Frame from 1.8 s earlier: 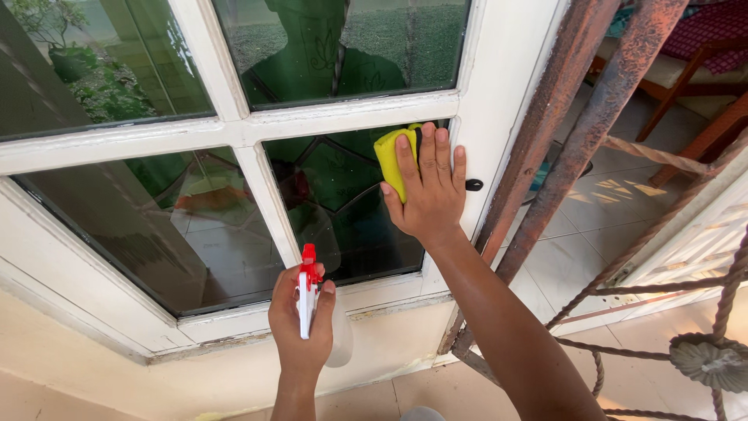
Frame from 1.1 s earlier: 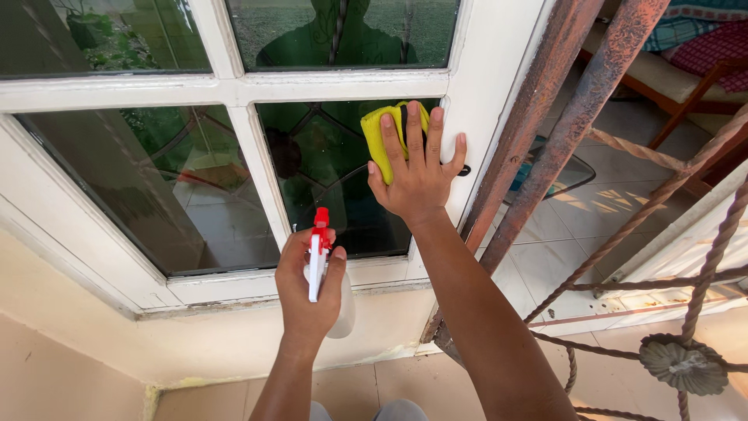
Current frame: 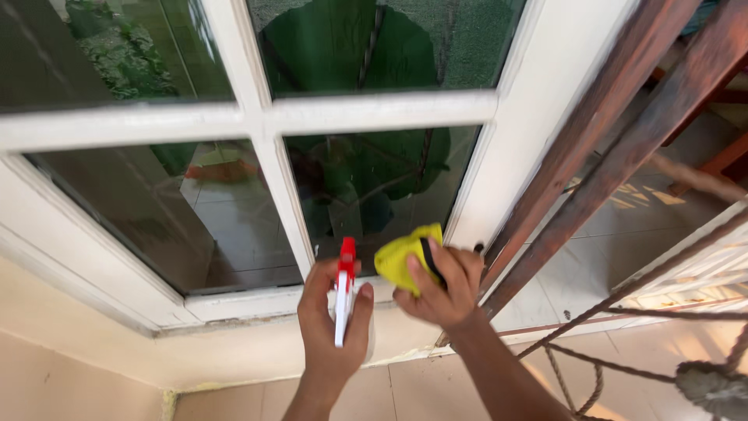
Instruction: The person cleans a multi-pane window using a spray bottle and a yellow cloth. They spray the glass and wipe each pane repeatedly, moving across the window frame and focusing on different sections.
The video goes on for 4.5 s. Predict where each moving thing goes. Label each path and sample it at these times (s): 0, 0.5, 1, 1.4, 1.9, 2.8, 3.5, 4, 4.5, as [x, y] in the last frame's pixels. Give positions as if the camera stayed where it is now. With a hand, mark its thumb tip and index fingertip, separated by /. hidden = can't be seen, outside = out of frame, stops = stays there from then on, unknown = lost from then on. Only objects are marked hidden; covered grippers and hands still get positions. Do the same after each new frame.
white spray bottle with red nozzle: [347, 302] [327, 284] [258, 220] [173, 61] hidden hidden hidden hidden hidden
yellow cloth with black trim: [410, 258] [421, 268] [417, 186] outside hidden hidden hidden hidden hidden
left hand: [365, 287]/[356, 270] [344, 276]/[334, 239] [299, 202]/[279, 142] [242, 40]/outside outside unknown
right hand: [408, 271]/[409, 255] [416, 297]/[428, 259] [391, 240]/[433, 141] [396, 93]/outside unknown

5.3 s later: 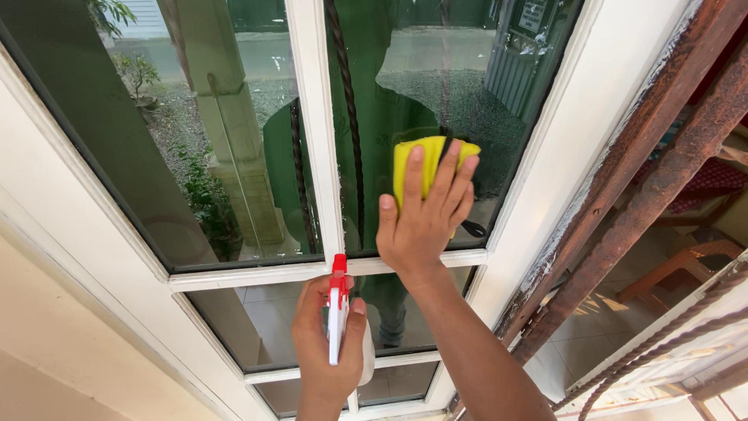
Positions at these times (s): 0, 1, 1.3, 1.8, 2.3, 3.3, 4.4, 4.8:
white spray bottle with red nozzle: [344, 320] [383, 335] [405, 321] [420, 313] [406, 328] [338, 333] [343, 339] [345, 334]
yellow cloth with black trim: [430, 173] [473, 183] [513, 143] [509, 165] [508, 160] [405, 212] [411, 246] [449, 243]
left hand: [356, 303]/[347, 283] [394, 313]/[384, 292] [417, 302]/[407, 279] [430, 297]/[416, 273] [414, 309]/[400, 282] [352, 315]/[342, 293] [360, 320]/[347, 301] [356, 315]/[344, 295]
right hand: [392, 194]/[420, 149] [429, 202]/[457, 161] [473, 169]/[503, 121] [472, 185]/[499, 141] [467, 181]/[498, 137] [379, 237]/[369, 204] [401, 299]/[365, 263] [438, 289]/[403, 260]

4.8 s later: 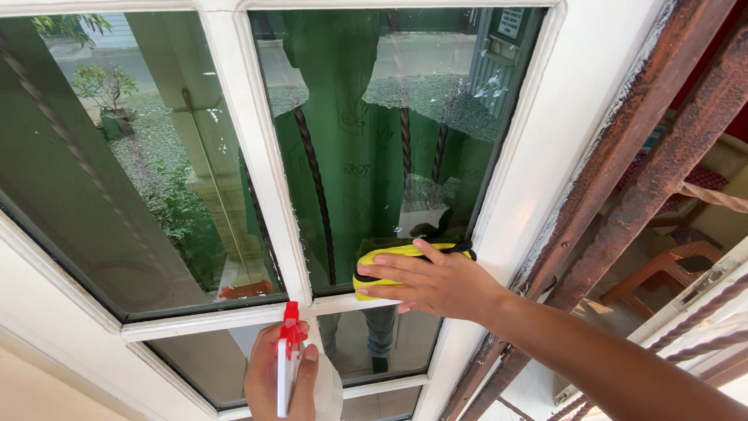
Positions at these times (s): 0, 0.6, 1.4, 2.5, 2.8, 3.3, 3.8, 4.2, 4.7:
white spray bottle with red nozzle: [299, 367] [297, 365] [304, 364] [318, 363] [324, 365] [308, 369] [287, 370] [282, 371] [276, 368]
yellow cloth with black trim: [406, 268] [396, 267] [388, 252] [449, 218] [446, 243] [439, 221] [347, 225] [342, 236] [343, 238]
left hand: [311, 346]/[299, 326] [308, 344]/[296, 321] [319, 342]/[304, 322] [328, 350]/[313, 330] [337, 357]/[324, 332] [321, 354]/[307, 332] [307, 355]/[290, 335] [299, 354]/[281, 333] [292, 348]/[275, 323]
right hand: [397, 314]/[358, 288] [388, 320]/[349, 291] [378, 303]/[340, 272] [418, 246]/[441, 202] [412, 264]/[441, 226] [401, 246]/[430, 203] [316, 261]/[331, 206] [312, 272]/[321, 220] [314, 287]/[309, 241]

